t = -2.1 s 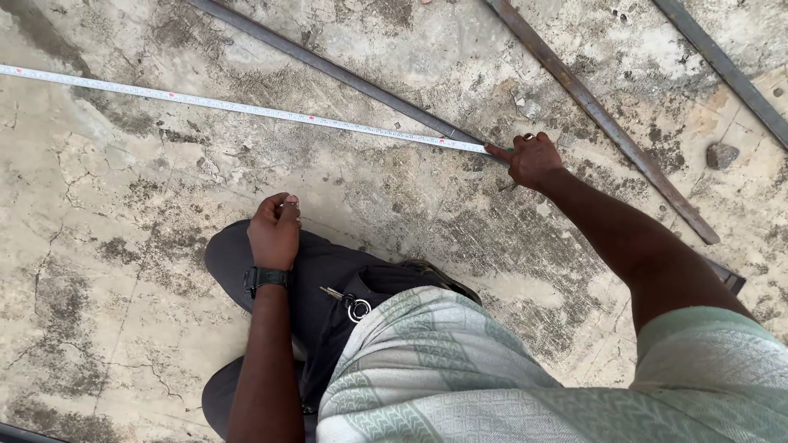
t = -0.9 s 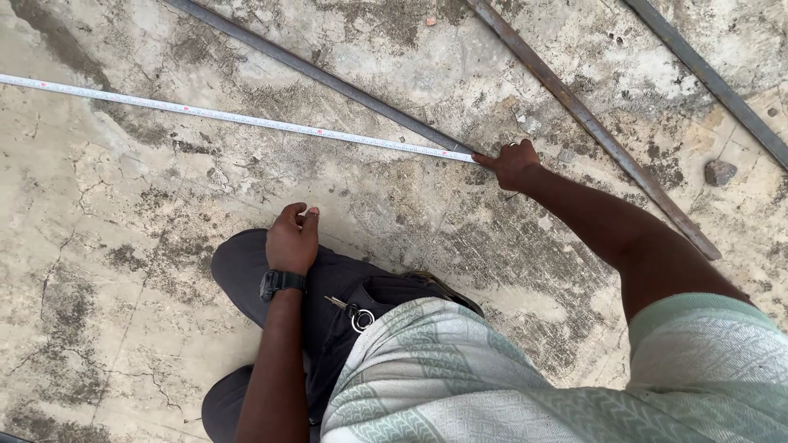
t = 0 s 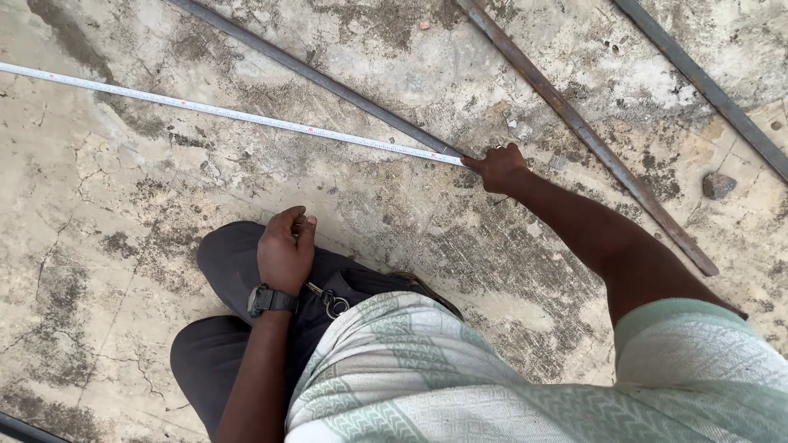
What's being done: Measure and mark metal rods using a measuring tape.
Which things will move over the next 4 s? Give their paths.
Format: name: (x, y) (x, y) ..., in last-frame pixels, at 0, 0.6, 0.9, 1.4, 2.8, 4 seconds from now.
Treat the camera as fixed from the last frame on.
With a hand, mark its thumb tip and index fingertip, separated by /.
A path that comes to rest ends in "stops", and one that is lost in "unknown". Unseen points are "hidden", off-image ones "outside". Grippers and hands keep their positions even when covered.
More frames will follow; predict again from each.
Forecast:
measuring tape with white blade and green case: (271, 122) (281, 124) (288, 123) (301, 127) stops
left hand: (312, 218)/(302, 208) (312, 165)/(301, 149) (351, 145)/(344, 127) (387, 123)/(390, 123) (384, 124)/(385, 128) (385, 120)/(390, 121)

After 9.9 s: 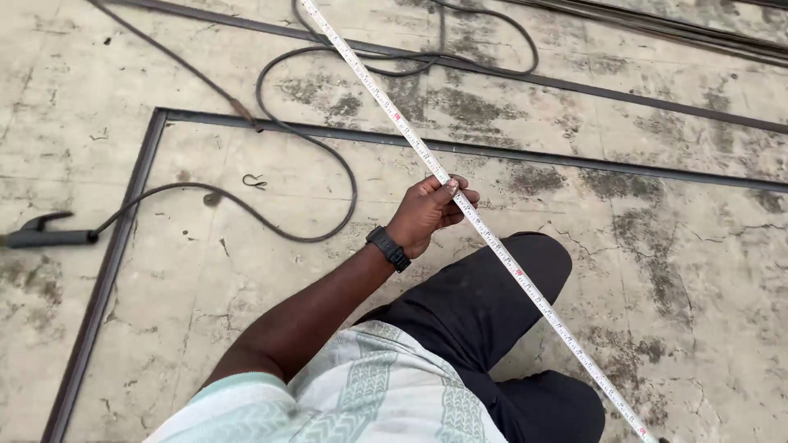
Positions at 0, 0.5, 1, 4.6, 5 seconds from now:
measuring tape with white blade and green case: (461, 199) (296, 253) (328, 198) (133, 265) (132, 243)
left hand: (451, 184)/(462, 188) (226, 234)/(238, 234) (301, 190)/(312, 189) (102, 410)/(111, 401) (106, 431)/(111, 423)

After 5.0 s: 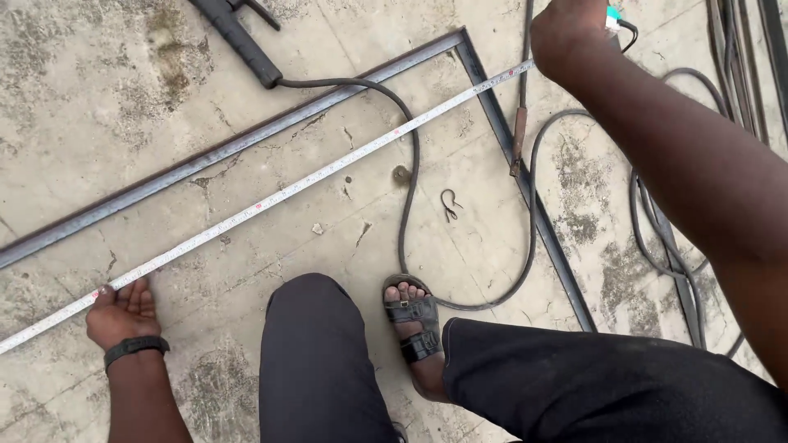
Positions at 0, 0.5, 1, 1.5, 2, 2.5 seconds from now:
right hand: (554, 39)/(557, 27) (543, 56)/(543, 43) (542, 55)/(544, 40) (546, 61)/(551, 53) (543, 62)/(552, 52) (549, 61)/(558, 52)

